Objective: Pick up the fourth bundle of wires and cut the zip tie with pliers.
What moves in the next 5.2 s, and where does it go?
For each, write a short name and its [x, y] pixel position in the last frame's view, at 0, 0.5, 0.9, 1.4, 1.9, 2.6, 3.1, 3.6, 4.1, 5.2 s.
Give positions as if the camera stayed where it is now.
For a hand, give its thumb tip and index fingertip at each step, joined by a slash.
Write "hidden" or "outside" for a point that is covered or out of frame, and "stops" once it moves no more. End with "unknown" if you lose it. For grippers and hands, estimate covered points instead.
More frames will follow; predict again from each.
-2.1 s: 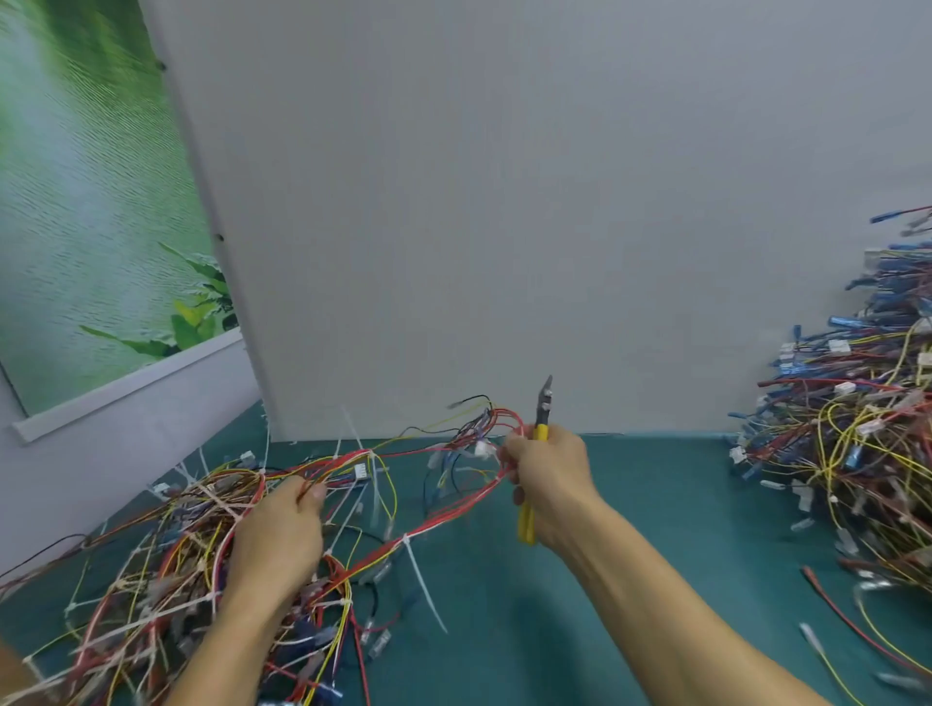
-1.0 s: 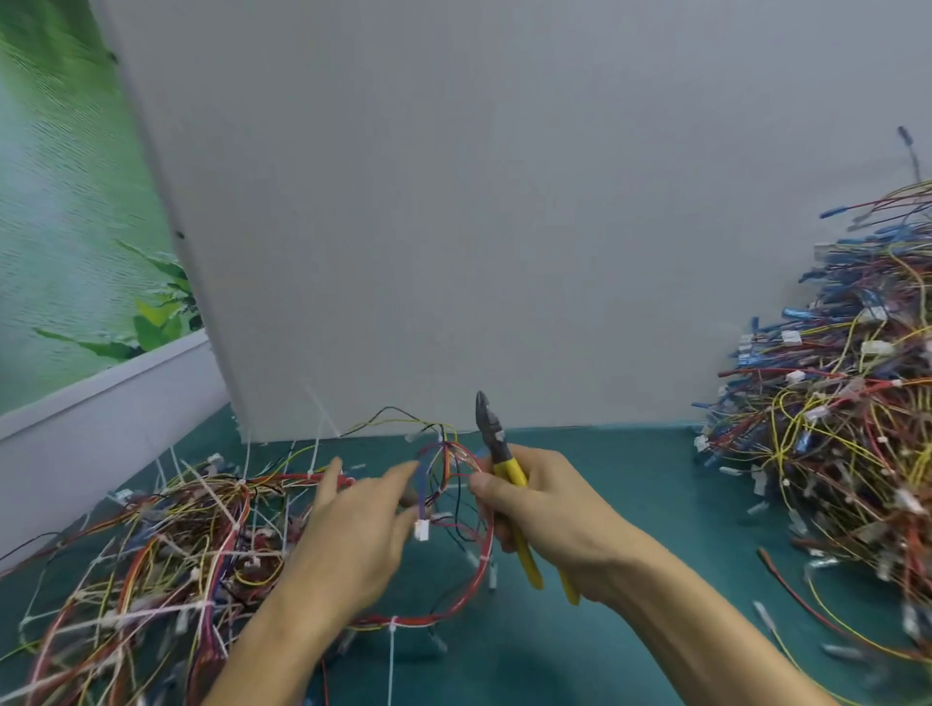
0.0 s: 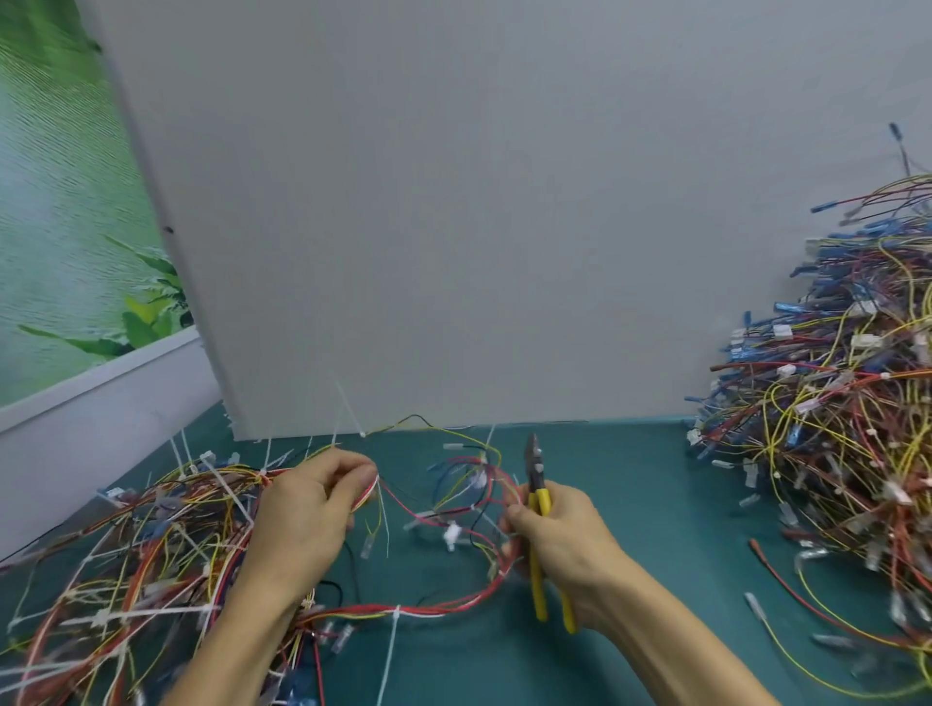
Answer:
yellow-handled cutting pliers: [540, 505] [532, 502] [525, 509] [557, 515] [611, 460] [781, 456] [660, 516] [721, 542] [748, 505] [860, 568]
red and yellow wire bundle: [466, 601] [467, 605] [452, 586] [458, 566] [483, 546] [644, 481] [521, 519] [550, 538] [580, 497] [599, 616]
left hand: [368, 467]/[379, 473] [381, 553]/[403, 517] [420, 509]/[418, 520] [338, 460]/[342, 482] [301, 503]/[340, 471] [259, 550]/[279, 515] [339, 544]/[345, 505] [313, 563]/[319, 531] [426, 543]/[427, 536] [401, 518]/[416, 486]
right hand: [511, 506]/[507, 513] [502, 511]/[491, 510] [491, 510]/[484, 502] [516, 503]/[518, 498] [568, 444]/[567, 458] [775, 402]/[796, 412] [639, 474]/[640, 475] [698, 509]/[698, 505] [717, 446]/[724, 447] [772, 558]/[776, 544]

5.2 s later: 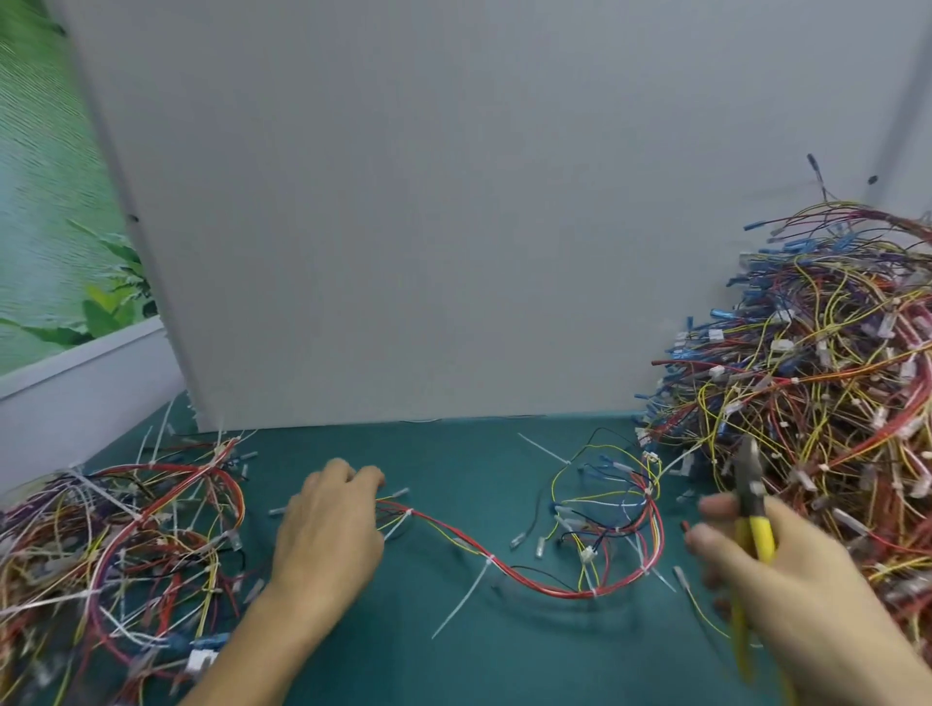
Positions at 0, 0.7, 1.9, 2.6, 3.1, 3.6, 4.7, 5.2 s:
yellow-handled cutting pliers: [756, 536] [656, 499] [544, 428] [610, 524] [584, 558] [601, 516] [667, 476] [777, 404]
red and yellow wire bundle: [546, 588] [531, 621] [516, 665] [496, 624] [481, 568] [490, 540] [461, 606] [455, 612]
left hand: [366, 503]/[382, 473] [418, 505]/[408, 518] [424, 579]/[409, 575] [393, 528]/[390, 536] [379, 492]/[380, 491] [384, 516]/[380, 520] [597, 667]/[586, 579] [580, 679]/[570, 583]
right hand: [689, 530]/[692, 518] [642, 502]/[647, 518] [511, 430]/[518, 422] [574, 589]/[573, 531] [554, 597]/[569, 562] [560, 534]/[577, 549] [631, 477]/[632, 478] [781, 346]/[769, 359]

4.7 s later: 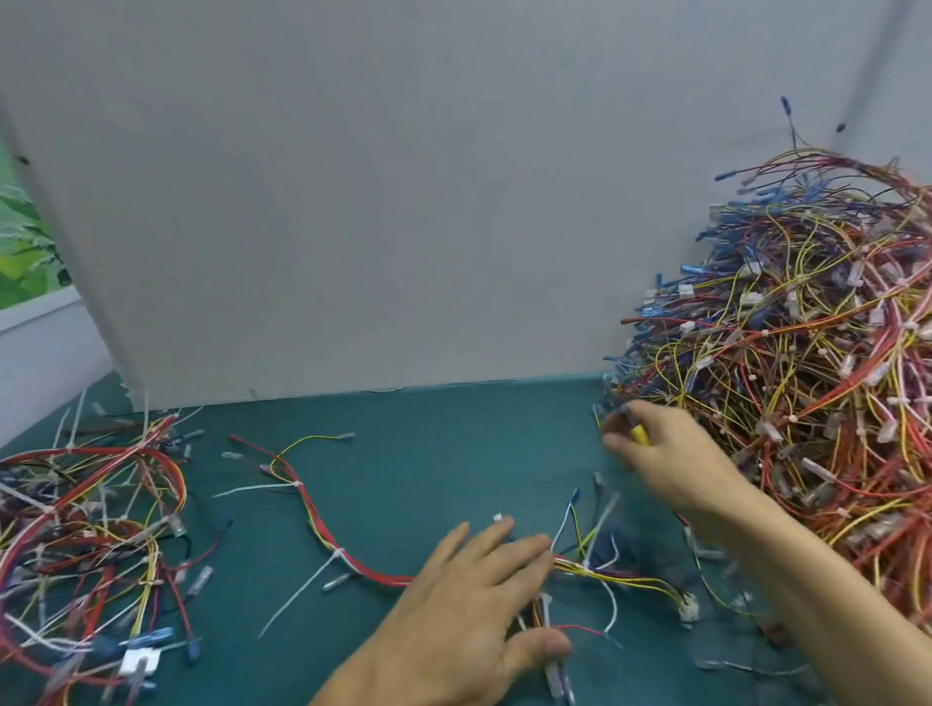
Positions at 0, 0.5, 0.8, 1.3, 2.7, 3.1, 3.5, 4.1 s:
yellow-handled cutting pliers: [639, 434] [755, 354] [696, 414] [534, 414] [501, 495] [565, 396] [685, 357] [605, 577]
red and yellow wire bundle: [430, 579] [424, 585] [430, 585] [423, 591] [434, 616] [451, 600] [484, 603] [468, 582]
left hand: [572, 632]/[559, 542] [555, 643]/[542, 547] [553, 642]/[541, 548] [573, 669]/[566, 585] [360, 518]/[375, 494] [400, 505]/[405, 491] [575, 625]/[576, 578] [495, 574]/[506, 565]
right hand: [603, 437]/[604, 438] [760, 292]/[748, 307] [668, 420]/[694, 419] [482, 436]/[511, 428] [499, 492]/[503, 489] [522, 392]/[533, 397] [662, 305]/[652, 318] [581, 623]/[592, 582]

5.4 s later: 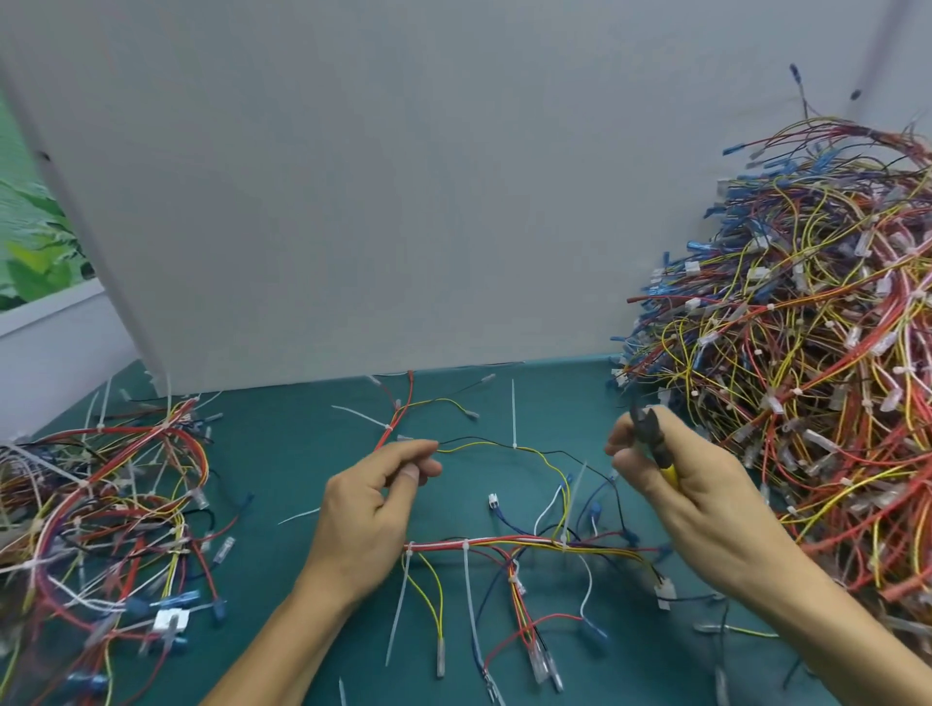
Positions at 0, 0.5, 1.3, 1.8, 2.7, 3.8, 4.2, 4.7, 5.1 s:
yellow-handled cutting pliers: [664, 463] [647, 509] [635, 573] [629, 582] [625, 581] [612, 548] [613, 563] [600, 603] [591, 607]
red and yellow wire bundle: [459, 544] [467, 543] [471, 569] [465, 575] [468, 578] [460, 558] [473, 574] stops
white zip tie tails: [575, 495] [575, 495] [559, 511] [565, 521] [565, 522] [519, 552] [499, 564] [487, 546] [485, 546]
left hand: [406, 469]/[439, 448] [491, 486]/[510, 470] [548, 546]/[560, 517] [563, 543]/[573, 545] [565, 538]/[568, 548] [456, 516]/[467, 509] [535, 605]/[521, 576] [516, 573]/[516, 574] [515, 571]/[514, 576]
right hand: [623, 454]/[612, 453] [643, 560]/[640, 514] [645, 578]/[656, 571] [640, 580]/[637, 571] [625, 574]/[616, 556] [600, 561]/[576, 502] [625, 576]/[625, 548] [602, 607]/[598, 572] [581, 614]/[595, 586]

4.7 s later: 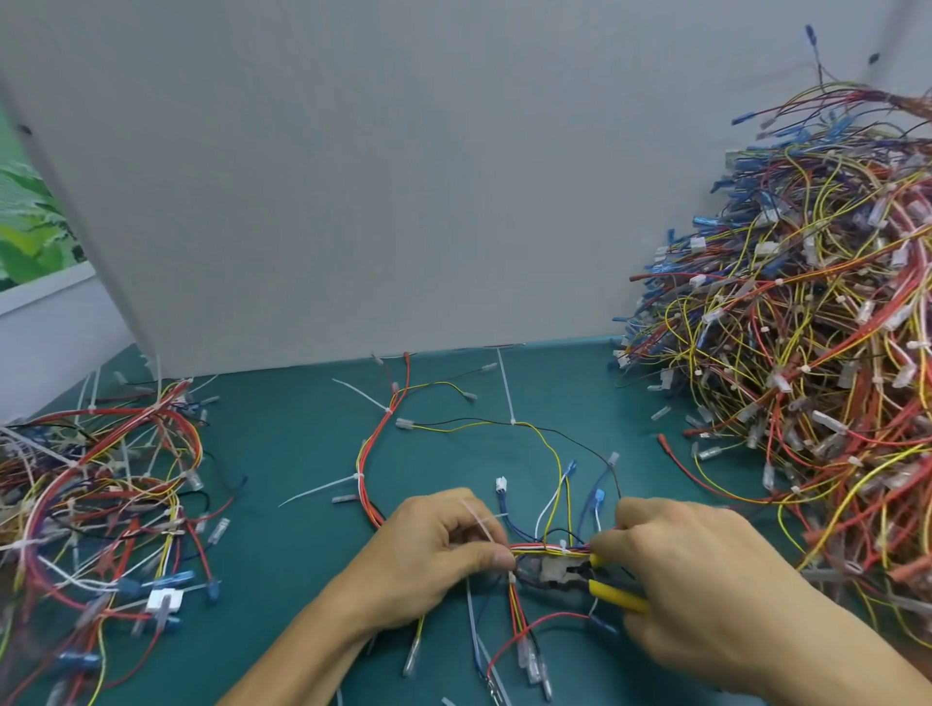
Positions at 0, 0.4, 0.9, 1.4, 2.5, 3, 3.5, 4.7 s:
yellow-handled cutting pliers: [597, 582] [588, 586] [585, 589] [590, 566] [536, 541] [528, 538] [527, 532] [499, 515]
red and yellow wire bundle: [466, 553] [464, 553] [465, 552] [459, 552] [453, 551] [445, 547] stops
white zip tie tails: [482, 525] [480, 525] [490, 526] [437, 483] [439, 497] [439, 492] [436, 489] [395, 459]
left hand: [512, 553]/[512, 554] [511, 550]/[510, 556] [515, 548]/[501, 561] [467, 473]/[475, 502] [461, 523]/[454, 534] [455, 512]/[446, 527] [456, 510]/[446, 526] [413, 462]/[420, 487]
right hand: [599, 586]/[596, 552] [578, 593]/[592, 565] [582, 595]/[595, 570] [609, 581]/[616, 564] [560, 535]/[556, 530] [562, 533]/[551, 531] [555, 524]/[547, 516] [510, 523]/[513, 510]

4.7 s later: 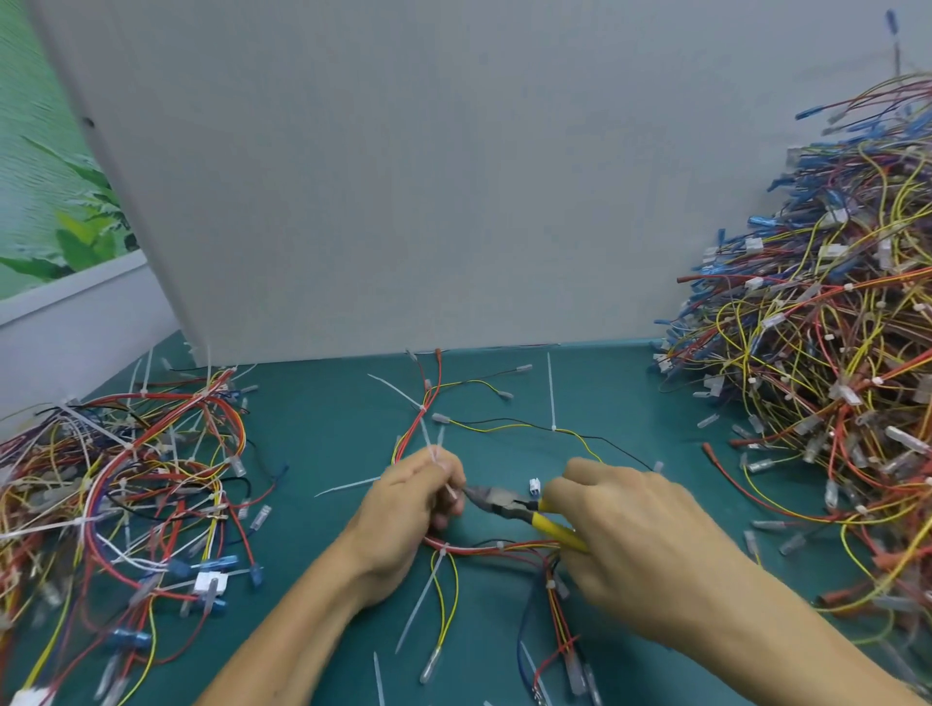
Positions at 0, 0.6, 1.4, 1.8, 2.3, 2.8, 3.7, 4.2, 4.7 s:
yellow-handled cutting pliers: [543, 520] [580, 522] [592, 507] [590, 516] [602, 510] [584, 552] [572, 556] [570, 528] [545, 518]
red and yellow wire bundle: [485, 549] [524, 550] [533, 544] [533, 553] [532, 560] [513, 555] stops
white zip tie tails: [437, 457] [482, 537] [495, 540] [491, 550] [492, 553] [496, 520] [501, 503] [443, 460] [411, 477]
left hand: [454, 460]/[461, 486] [485, 544]/[505, 533] [488, 550]/[513, 539] [517, 574]/[517, 551] [512, 561]/[513, 555] [509, 523]/[503, 546] [507, 514]/[491, 540] [465, 464]/[464, 496] [411, 474]/[414, 462]
right hand: [555, 528]/[558, 515] [594, 550]/[595, 532] [595, 538]/[590, 523] [598, 544]/[601, 530] [609, 532]/[630, 525] [608, 541]/[606, 538] [613, 542]/[598, 539] [567, 537]/[606, 531] [560, 533]/[549, 497]

